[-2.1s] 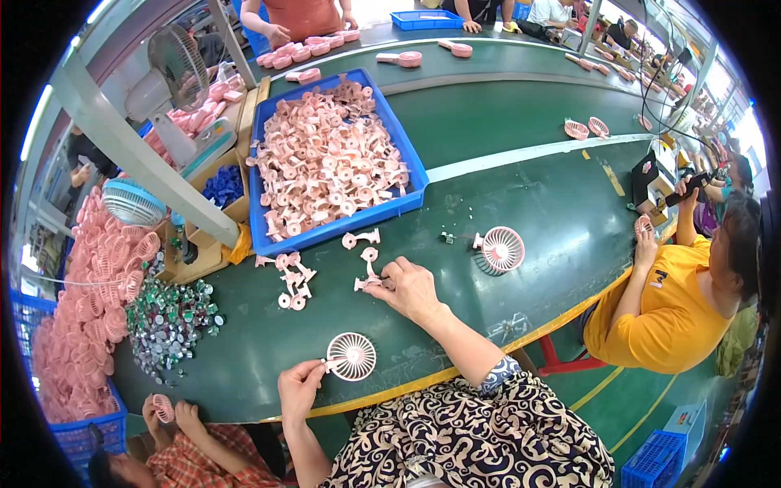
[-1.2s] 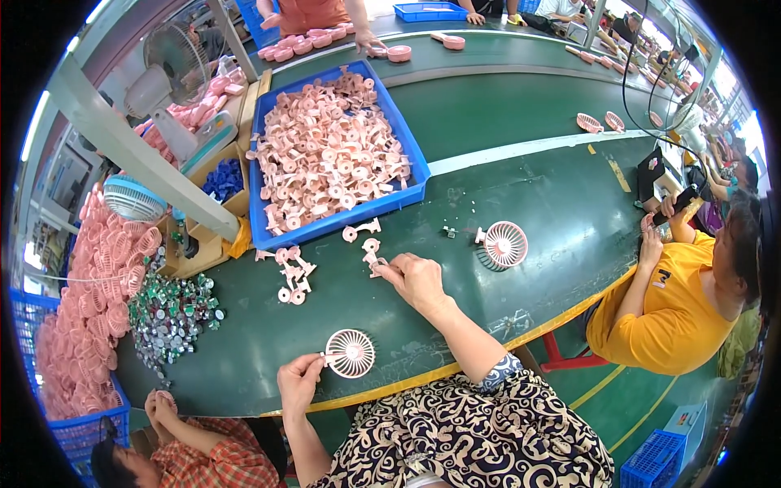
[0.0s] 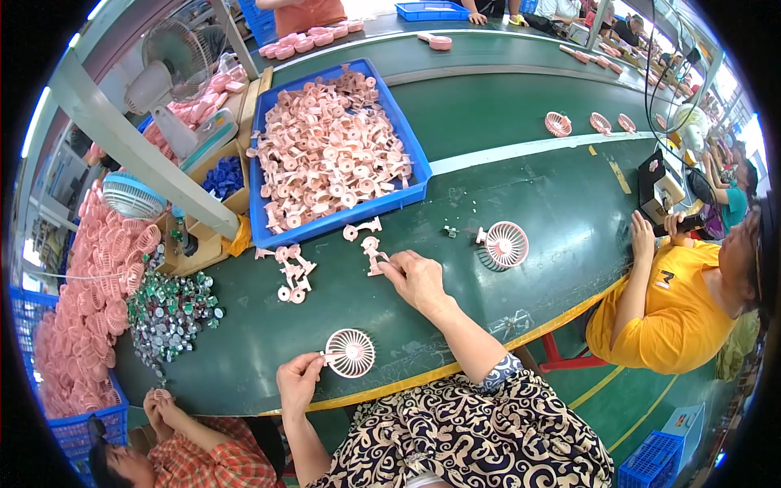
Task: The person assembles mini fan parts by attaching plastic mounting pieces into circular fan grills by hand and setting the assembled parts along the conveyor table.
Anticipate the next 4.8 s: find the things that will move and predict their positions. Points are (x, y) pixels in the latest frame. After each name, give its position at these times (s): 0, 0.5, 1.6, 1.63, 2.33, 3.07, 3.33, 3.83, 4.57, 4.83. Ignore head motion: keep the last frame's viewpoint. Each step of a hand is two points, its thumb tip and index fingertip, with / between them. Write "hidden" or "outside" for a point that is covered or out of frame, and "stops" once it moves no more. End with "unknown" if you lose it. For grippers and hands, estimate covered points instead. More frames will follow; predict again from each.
pink round fan grill: (349, 353) (360, 350) (367, 349) (366, 350) (359, 351) (356, 350) (359, 347) (358, 348) stops
pink plastic mounting piece: (384, 260) (404, 246) (356, 349) (356, 349) (355, 360) (360, 357) (369, 351) (379, 330) (388, 328) (390, 330)
left hand: (319, 360)/(321, 359) (326, 361)/(328, 358) (338, 367)/(336, 367) (338, 367)/(336, 367) (335, 370)/(324, 346) (359, 364)/(356, 352) (367, 356)/(364, 343) (369, 351)/(372, 340) (379, 333)/(381, 321) (383, 334)/(384, 323)
right hand: (382, 265)/(392, 267) (406, 252)/(408, 241) (365, 354)/(364, 338) (365, 354)/(363, 338) (364, 368)/(361, 347) (368, 364)/(369, 355) (374, 349)/(380, 348) (385, 337)/(386, 351) (397, 330)/(397, 319) (401, 329)/(404, 324)

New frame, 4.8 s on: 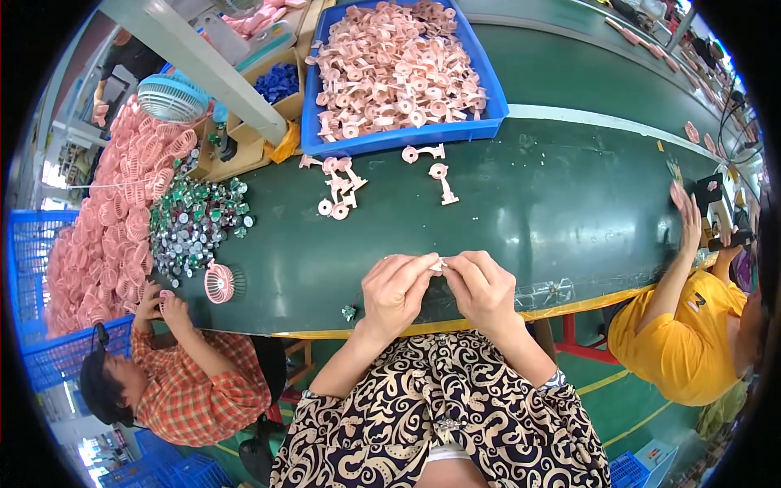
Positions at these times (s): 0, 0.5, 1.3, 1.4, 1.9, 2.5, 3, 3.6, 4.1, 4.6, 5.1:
pink round fan grill: (393, 273) (391, 271) (404, 280) (404, 283) (395, 275) (398, 281) (398, 281) (402, 283) (402, 283) (408, 281) (581, 191)
pink plastic mounting piece: (437, 265) (447, 263) (412, 255) (418, 261) (439, 287) (467, 254) (464, 251) (393, 284) hidden hidden hidden
left hand: (428, 267)/(433, 255) (435, 275)/(443, 264) (393, 265)/(395, 254) (395, 270)/(397, 259) (427, 296)/(433, 283) (367, 294)/(358, 281) (369, 293)/(362, 292) (367, 291)/(367, 288) (380, 281)/(367, 271) (375, 281)/(363, 263) (268, 306)/(255, 298)
right hand: (448, 266)/(453, 261) (452, 270)/(453, 274) (522, 181)/(511, 175) (494, 204)/(483, 204) (442, 282)/(433, 272) (473, 254)/(481, 244) (471, 261)/(478, 243) (406, 288)/(408, 276) (408, 287)/(413, 283) (405, 308)/(409, 280) (473, 207)/(485, 195)

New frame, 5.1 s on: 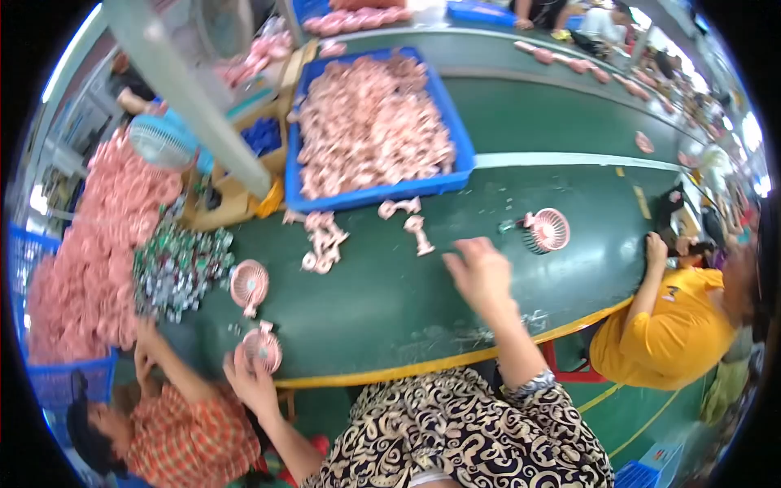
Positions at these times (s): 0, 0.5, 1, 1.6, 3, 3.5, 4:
pink round fan grill: (261, 350) (370, 320) (384, 317) (402, 318) (399, 317) (395, 320) (515, 242)
pink plastic mounting piece: (419, 234) (423, 251) (482, 284) (418, 311) (390, 323) hidden hidden
left hand: (255, 356)/(242, 347) (379, 353)/(375, 337) (361, 331)/(353, 301) (369, 325)/(367, 323) (367, 328)/(367, 334) (388, 317)/(361, 301) (278, 297)/(257, 284)
right hand: (448, 255)/(459, 243) (426, 259)/(426, 246) (491, 279)/(497, 263) (427, 316)/(434, 298) (405, 327)/(408, 322) (403, 334)/(404, 321) (492, 265)/(502, 249)

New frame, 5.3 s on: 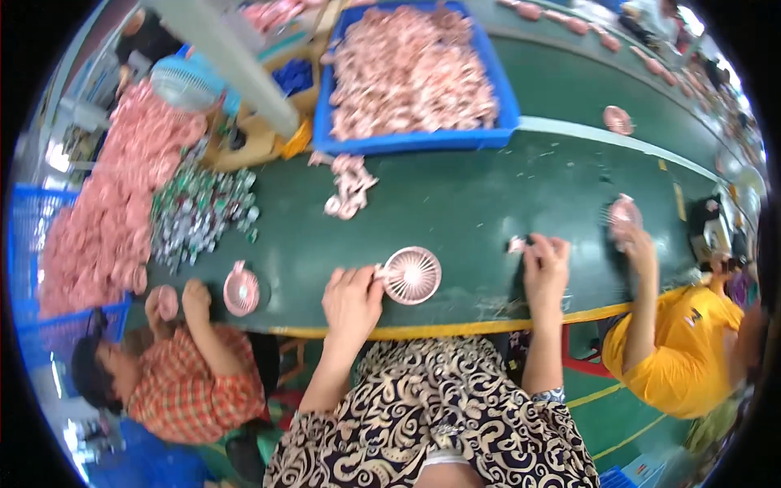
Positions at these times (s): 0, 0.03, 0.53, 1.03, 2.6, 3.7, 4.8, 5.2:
pink round fan grill: (411, 274) (417, 273) (425, 283) (421, 278) (579, 231) (579, 231) (579, 231) hidden
pink round fan grill: (242, 292) (242, 292) (242, 292) (242, 292) (251, 285) (410, 273) (407, 282) (411, 285)
pink plastic mounting piece: (520, 245) (525, 246) (413, 283) hidden hidden hidden hidden hidden
pink plastic mounting piece: hidden hidden hidden hidden hidden (383, 169) (439, 211) (494, 221)
left hand: (380, 279)/(376, 271) (383, 278)/(379, 270) (388, 285)/(388, 282) (397, 274)/(383, 259) (249, 302)/(234, 288) (382, 284)/(373, 268) (373, 284)/(371, 279) (372, 287)/(371, 283)
right hand: (530, 251)/(537, 237) (535, 252)/(541, 239) (424, 291)/(429, 278) (428, 291)/(424, 278) outside (377, 169)/(391, 154) (434, 209)/(436, 188) (497, 233)/(500, 222)

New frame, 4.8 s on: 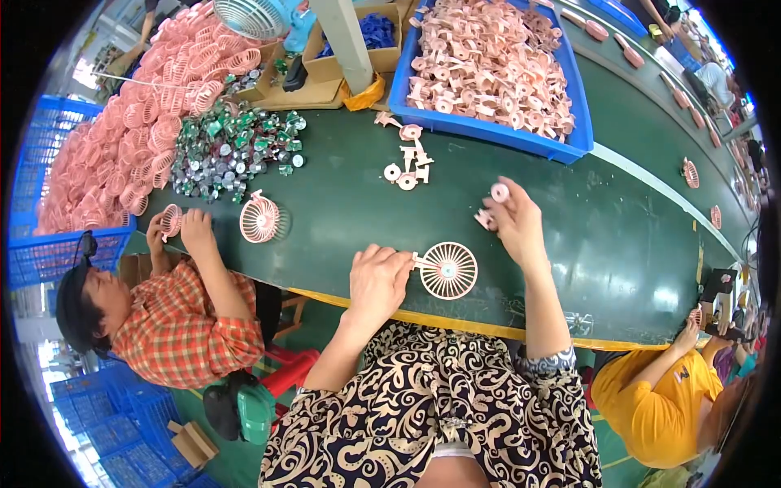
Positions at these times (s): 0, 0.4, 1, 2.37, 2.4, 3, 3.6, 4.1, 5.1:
pink round fan grill: (448, 270) (451, 273) (453, 278) (464, 270) (466, 269) (470, 272) (474, 269) (477, 254) (499, 283)
pink plastic mounting piece: (493, 205) (542, 230) (463, 263) (445, 274) (446, 273) hidden hidden hidden hidden
left hand: (411, 263)/(410, 257) (410, 266)/(409, 261) (411, 270)/(412, 265) (438, 264)/(427, 248) (439, 264)/(428, 248) (439, 267)/(430, 249) (450, 268)/(437, 248) (453, 262)/(439, 238) (468, 290)/(468, 269)
right hand: (490, 202)/(495, 181) (542, 243)/(547, 233) (468, 276)/(478, 262) (448, 287)/(453, 278) (448, 286)/(453, 278) (446, 289)/(448, 282) (449, 285)/(452, 283) (455, 274)/(456, 265) (465, 297)/(467, 291)

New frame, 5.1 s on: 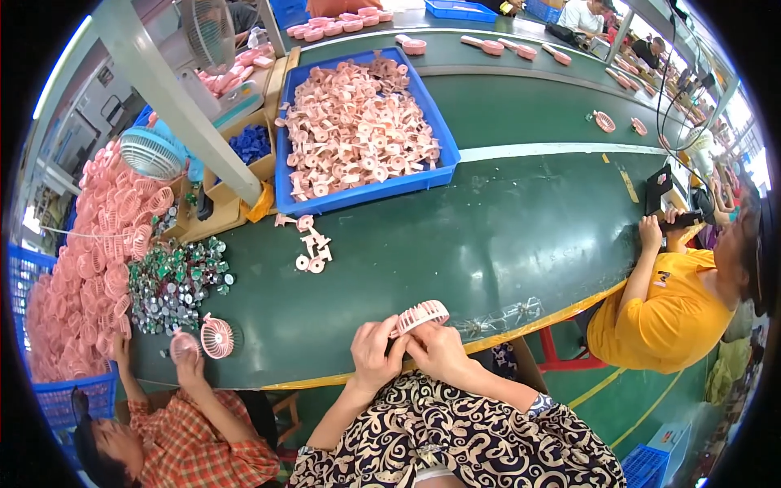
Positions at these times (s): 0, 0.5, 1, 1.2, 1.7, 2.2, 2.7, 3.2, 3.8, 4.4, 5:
pink round fan grill: (421, 316) (430, 314) (451, 298) (457, 299) (447, 303) (452, 312) (405, 294) (405, 300) (418, 295) (556, 227) (556, 227)
pink round fan grill: (217, 338) (217, 338) (217, 338) (217, 338) (217, 338) (217, 338) (217, 338) (217, 338) (217, 338) (300, 307) (383, 315)
left hand: (406, 333)/(394, 316) (410, 330)/(398, 312) (424, 316)/(412, 298) (429, 317)/(420, 302) (430, 313)/(427, 301) (433, 312)/(435, 304) (384, 298)/(377, 288) (391, 307)/(376, 295) (393, 308)/(377, 292) (305, 337)/(294, 326) (391, 355)/(391, 328)
right hand: (407, 339)/(407, 334) (414, 335)/(415, 332) (429, 320)/(430, 315) (433, 318)/(433, 316) (431, 312)/(429, 314) (418, 320)/(419, 330) (502, 236)/(492, 253) (407, 328)/(402, 304) (417, 327)/(412, 301) (410, 263)/(411, 254) (337, 231)/(336, 219)

